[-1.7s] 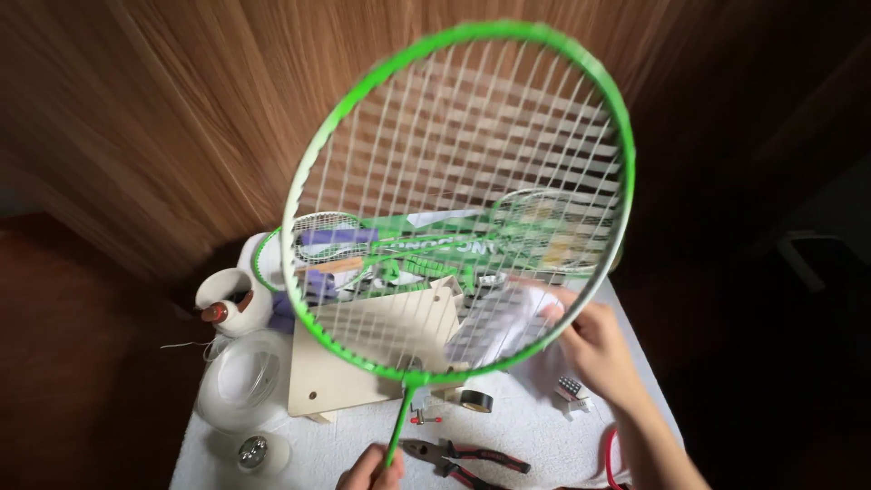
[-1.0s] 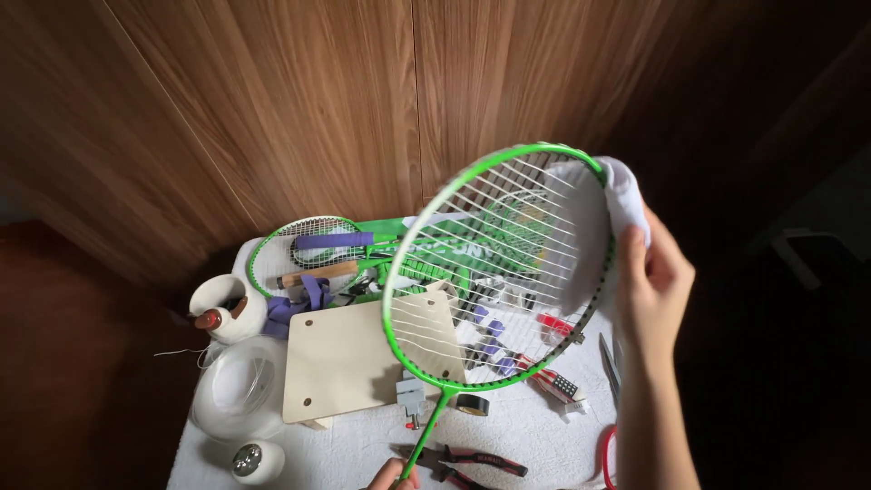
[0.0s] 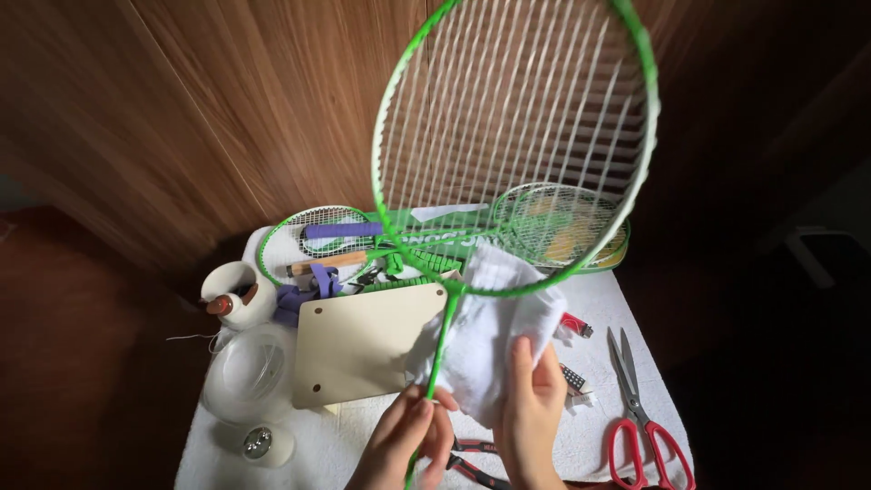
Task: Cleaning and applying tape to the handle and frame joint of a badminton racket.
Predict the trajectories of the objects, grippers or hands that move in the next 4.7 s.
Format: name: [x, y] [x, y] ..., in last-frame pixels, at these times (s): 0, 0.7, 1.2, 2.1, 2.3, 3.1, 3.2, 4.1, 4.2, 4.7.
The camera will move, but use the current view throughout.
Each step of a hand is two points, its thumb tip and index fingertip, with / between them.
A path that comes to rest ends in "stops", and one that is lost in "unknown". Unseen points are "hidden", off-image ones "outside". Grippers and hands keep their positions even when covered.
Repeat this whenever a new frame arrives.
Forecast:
green and white badminton racket: [456, 290] [468, 285] [463, 291] [457, 285] [462, 286] [468, 296] [447, 297] [513, 332] [516, 335] [454, 313]
white folded cloth: [487, 333] [472, 347] [466, 346] [433, 357] [444, 352] [491, 298] [468, 308] [475, 330] [463, 350] [560, 354]
left hand: [426, 406]/[450, 412] [455, 412]/[469, 406] [451, 412]/[462, 391] [447, 398]/[464, 404] [447, 396]/[460, 412] [437, 398]/[458, 409] [433, 399]/[455, 408] [464, 425]/[479, 445] [470, 426]/[480, 447] [443, 424]/[449, 424]
right hand: [526, 347]/[515, 326] [457, 397]/[444, 375] [481, 390]/[463, 354] [477, 347]/[450, 353] [486, 339]/[462, 346] [489, 341]/[493, 307] [471, 357]/[471, 321] [503, 338]/[502, 327] [506, 351]/[499, 351] [606, 341]/[577, 317]

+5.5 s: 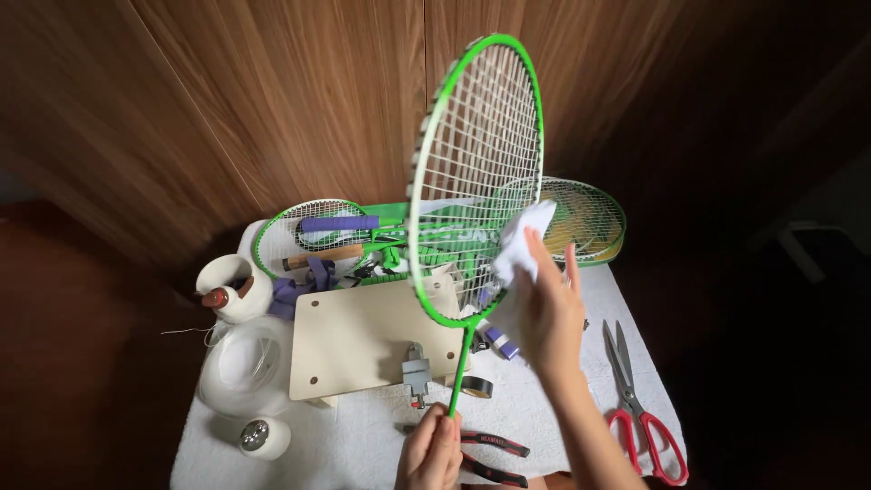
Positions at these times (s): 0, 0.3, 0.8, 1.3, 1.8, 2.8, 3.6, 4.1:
green and white badminton racket: [471, 323] [496, 331] [452, 315] [497, 325] [484, 325] [456, 366] [496, 339] [489, 338]
white folded cloth: [521, 245] [549, 184] [522, 319] [550, 145] [487, 264] [462, 312] [506, 296] [506, 296]
left hand: [447, 422]/[459, 432] [464, 420]/[478, 431] [436, 401]/[454, 416] [465, 414]/[479, 430] [460, 399]/[474, 412] [439, 467]/[439, 453] [466, 418]/[474, 420] [448, 439]/[435, 403]
right hand: [522, 272]/[529, 235] [531, 216]/[541, 174] [553, 287]/[544, 284] [528, 177]/[514, 135] [465, 304]/[445, 273] [441, 362]/[428, 316] [499, 355]/[491, 311] [501, 362]/[492, 321]

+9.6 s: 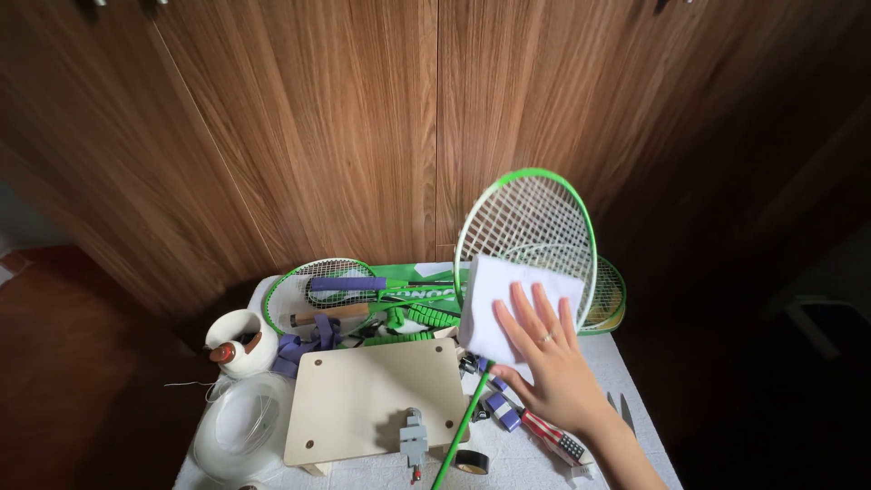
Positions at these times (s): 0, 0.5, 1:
white folded cloth: [517, 313] [479, 356] [478, 367]
right hand: [490, 372]/[499, 304] [493, 388]/[460, 362] [483, 403]/[470, 374]

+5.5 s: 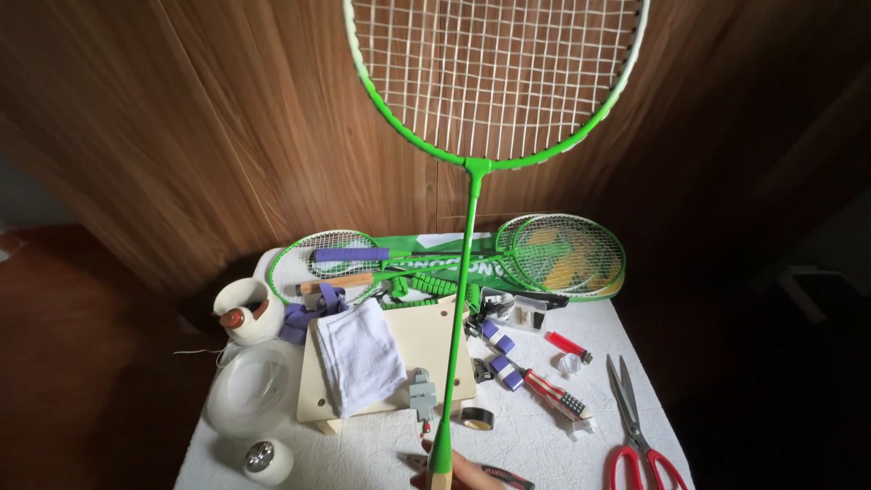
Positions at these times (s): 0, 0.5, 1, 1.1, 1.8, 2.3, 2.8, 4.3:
green and white badminton racket: [478, 167] [458, 186] [429, 214] [427, 211] [435, 202] [443, 163] [434, 177] [452, 183]
black tape roll: [476, 418] [476, 418] [476, 418] [476, 418] [526, 379] [499, 387] [474, 396] [475, 397]

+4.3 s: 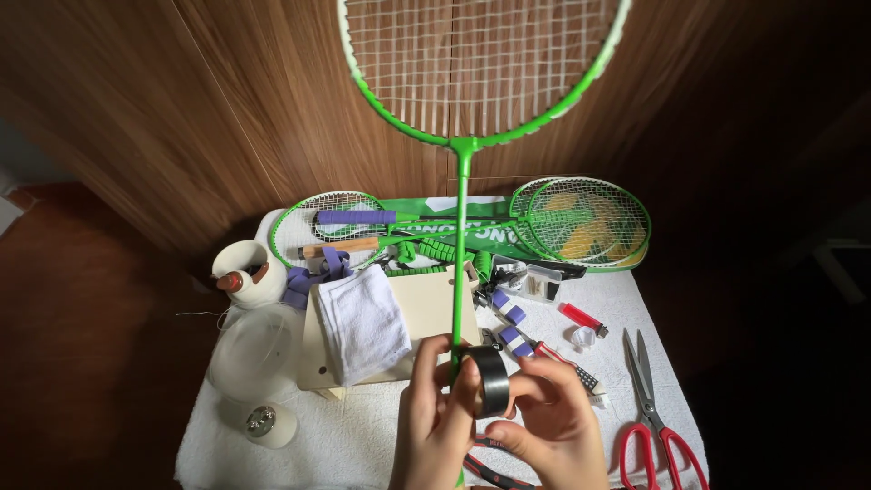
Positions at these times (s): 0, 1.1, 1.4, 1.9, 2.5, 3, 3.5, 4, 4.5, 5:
green and white badminton racket: [464, 146] [441, 146] [435, 148] [428, 148] [446, 149] [439, 149] [422, 163] [434, 164] [384, 166] [438, 172]
black tape roll: [485, 381] [479, 388] [475, 391] [476, 390] [481, 393] [483, 387] [484, 387] [481, 385] [455, 373] [480, 388]
left hand: [470, 366]/[469, 349] [466, 377]/[457, 352] [465, 380]/[452, 354] [465, 377]/[452, 355] [474, 379]/[460, 349] [473, 375]/[458, 353] [470, 375]/[464, 356] [468, 373]/[463, 356] [443, 360]/[443, 343] [465, 375]/[469, 361]
right hand: [498, 435]/[525, 362] [505, 414]/[520, 407] [508, 413]/[523, 392] [506, 414]/[512, 386] [527, 409]/[533, 385] [516, 393]/[533, 388] [520, 406]/[532, 401] [524, 384]/[522, 387] [506, 404]/[497, 414] [490, 414]/[516, 392]

